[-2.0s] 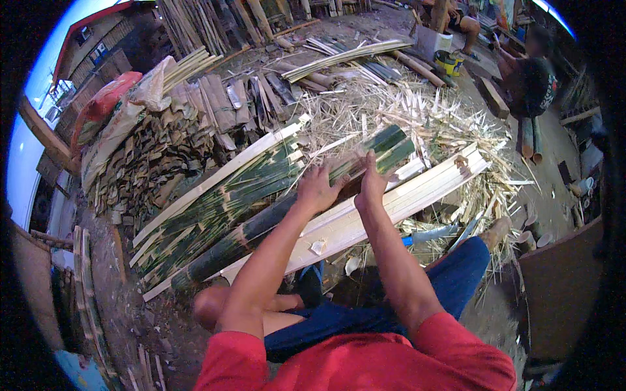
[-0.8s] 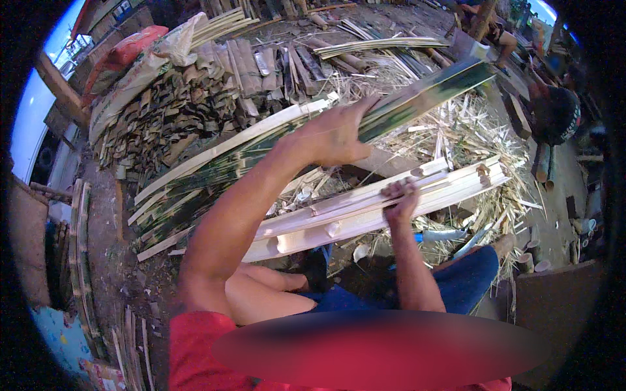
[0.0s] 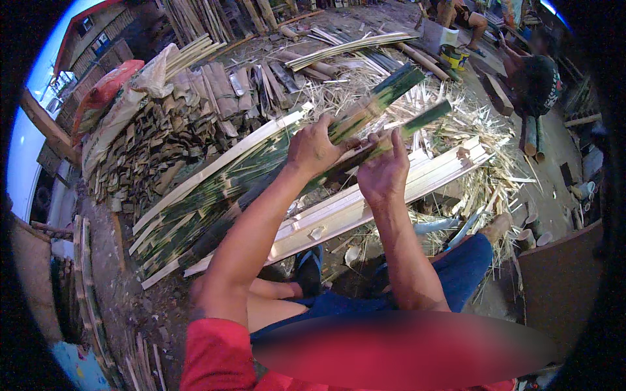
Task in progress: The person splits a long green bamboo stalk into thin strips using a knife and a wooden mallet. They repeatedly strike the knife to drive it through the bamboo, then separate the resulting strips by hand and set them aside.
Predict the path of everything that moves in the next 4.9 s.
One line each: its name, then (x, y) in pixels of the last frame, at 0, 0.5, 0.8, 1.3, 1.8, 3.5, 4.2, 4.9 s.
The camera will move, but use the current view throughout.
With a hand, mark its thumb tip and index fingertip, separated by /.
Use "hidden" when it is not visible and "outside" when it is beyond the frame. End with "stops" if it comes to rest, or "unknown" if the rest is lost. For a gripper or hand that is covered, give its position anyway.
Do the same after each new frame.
green split bamboo section: (298, 164) (250, 113) (288, 157) (291, 175) (275, 150) (305, 196) (363, 105) (311, 137)
thin green bamboo strip: (357, 158) (339, 235) (315, 220) (328, 201) (313, 203) hidden hidden hidden
left hand: (356, 139)/(331, 122) (293, 95)/(289, 64) (328, 157)/(327, 134) (353, 161)/(336, 146) (311, 121)/(292, 127) (364, 207)/(383, 191) (353, 163)/(349, 158) (292, 197)/(283, 185)
right hand: (397, 132)/(381, 131) (419, 193)/(404, 203) (371, 176)/(359, 188) (395, 150)/(384, 137) (397, 155)/(385, 159) (426, 220)/(424, 196) (344, 197)/(350, 202) (280, 212)/(293, 204)

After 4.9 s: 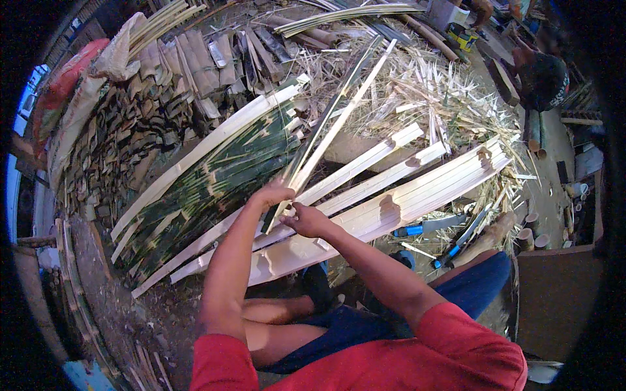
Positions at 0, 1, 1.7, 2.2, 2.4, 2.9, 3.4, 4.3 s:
green split bamboo section: (328, 132) (356, 131) stops
long bamboo strip: (318, 191) (349, 181) (353, 179) (205, 113) (355, 191) (365, 223) (295, 161) (349, 150)
left hand: (292, 194)/(278, 177) (331, 190)/(328, 180) (369, 160)/(344, 155) (250, 89)/(241, 88) (392, 157)/(373, 154) (358, 222)/(355, 191) (364, 193)/(374, 190) (314, 229)/(311, 211)
right hand: (281, 218)/(294, 204) (404, 158)/(390, 157) (421, 159)/(399, 173) (422, 200)/(411, 208) (369, 198)/(363, 212) (384, 198)/(373, 192) (409, 237)/(409, 217) (317, 196)/(311, 205)

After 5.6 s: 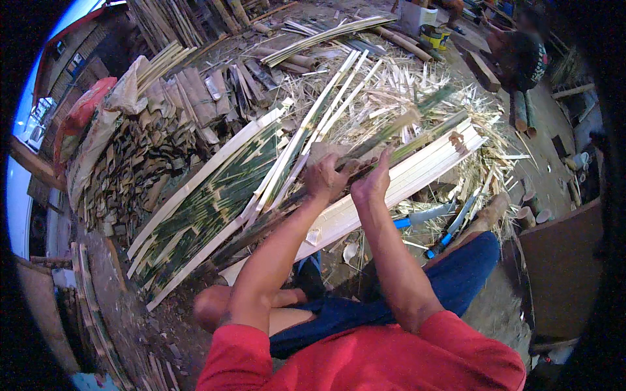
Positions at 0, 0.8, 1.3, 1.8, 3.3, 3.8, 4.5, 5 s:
wide bamboo half, pale inside: (352, 207) (352, 207) (352, 207) (352, 207) (352, 207) (352, 207) (352, 207) (376, 205)
long bamboo strip: (333, 181) (205, 116) (289, 189) (334, 196) (317, 152) (309, 132) stops
left hand: (356, 164)/(338, 161) (244, 116)/(239, 120) (318, 166)/(301, 169) (343, 208)/(338, 182) (302, 228)/(297, 213) (342, 219)/(344, 215) (357, 179)/(351, 169) (345, 218)/(338, 211)
right hand: (389, 148)/(372, 154) (403, 188)/(387, 188) (412, 170)/(397, 179) (378, 183)/(355, 184) (321, 181)/(323, 189) (420, 205)/(413, 210) (390, 221)/(392, 227) (393, 222)/(391, 230)

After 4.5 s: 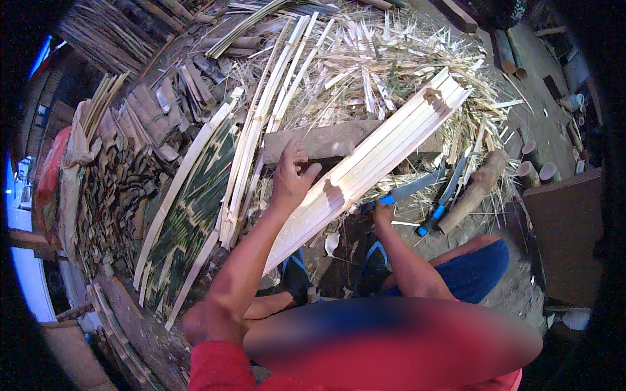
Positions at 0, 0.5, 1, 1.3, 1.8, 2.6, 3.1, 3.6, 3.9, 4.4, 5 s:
wide bamboo half, pale inside: (342, 186) (350, 189) (374, 161) (367, 111) (211, 23) (164, 16) (183, 20) (187, 18) (184, 10) (193, 22) (190, 15)
blue-handled machete: (406, 190) (403, 195) (399, 195) (398, 185) (337, 195) (304, 198) (299, 229) (285, 269) hidden (323, 235) (330, 235)
left hand: (314, 173)/(306, 161) (316, 212)/(309, 203) (319, 192)/(315, 182) (298, 161)/(290, 156) (198, 41)/(196, 41) (182, 53)/(175, 43) (205, 51)/(184, 36) (213, 56)/(192, 40) (213, 53)/(188, 36) (202, 39)/(206, 44) (202, 28)/(208, 32)
right hand: (374, 197)/(377, 203) (377, 197)/(378, 205) (362, 201)/(364, 202) (365, 202)/(369, 204) (341, 238)/(358, 227) (347, 215)/(353, 199) (355, 220)/(359, 198) (356, 213)/(364, 202) (376, 208)/(375, 205) (367, 223)/(374, 207) (397, 188)/(398, 178)

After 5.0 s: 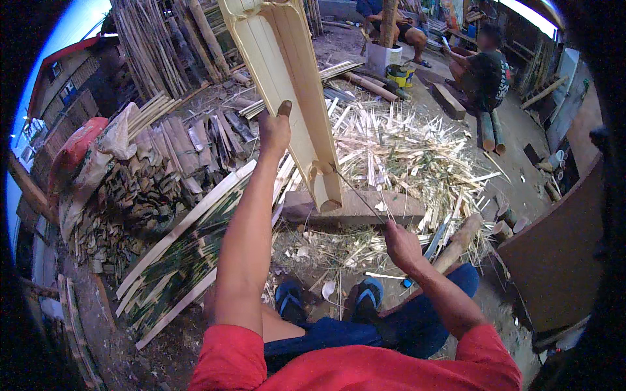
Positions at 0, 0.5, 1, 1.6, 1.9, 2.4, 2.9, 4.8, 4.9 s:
wide bamboo half, pale inside: (291, 88) (299, 90) (298, 90) (325, 97) (344, 137) (347, 212) (338, 207) (318, 224) (318, 225)
blue-handled machete: (367, 203) (370, 209) (370, 226) (428, 234) (413, 255) stops
green bamboo strip: hidden hidden hidden hidden hidden hidden (389, 210) (316, 256) (316, 256)
left hand: (290, 98)/(286, 100) (295, 98)/(292, 100) (296, 101)/(294, 108) (353, 125)/(309, 81) (354, 183)/(324, 131) (296, 271)/(292, 235) (355, 207)/(342, 181) (319, 238)/(310, 207) (323, 238)/(312, 208)
right hand: (389, 232)/(390, 226) (387, 227)/(389, 219) (390, 241)/(390, 234) (404, 255)/(422, 246) (410, 226)/(417, 224) (413, 160)/(406, 164) (376, 199)/(370, 207) (351, 198)/(349, 196) (351, 195)/(350, 193)

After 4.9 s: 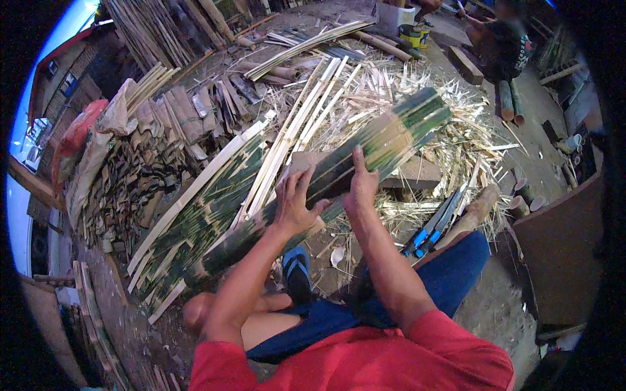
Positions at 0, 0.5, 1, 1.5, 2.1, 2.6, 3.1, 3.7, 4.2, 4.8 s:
wide bamboo half, pale inside: (323, 183) (296, 184) (294, 184) (235, 123) (317, 162) (309, 152) (324, 121) (317, 171) (243, 113) (351, 191)
narrow bamboo strip: hidden (337, 194) (336, 198) (320, 242) (349, 217) (346, 235) stops
thin green bamboo strip: hidden hidden hidden hidden hidden (359, 176) (326, 230) (352, 184) (339, 234) hidden
left hand: (328, 198)/(316, 164) (321, 195)/(305, 153) (312, 199)/(311, 151) (247, 148)/(236, 100) (331, 178)/(312, 142) (320, 160)/(304, 143) (332, 124)/(330, 97) (344, 161)/(326, 152) (271, 100)/(260, 98) (360, 203)/(352, 168)
right hand: (360, 150)/(359, 149) (352, 164)/(346, 171) (345, 175)/(347, 180) (364, 204)/(359, 209) (387, 170)/(400, 172) (365, 154)/(357, 169) (364, 192)/(357, 205) (384, 146)/(359, 150) (391, 195)/(378, 210) (399, 161)/(384, 160)

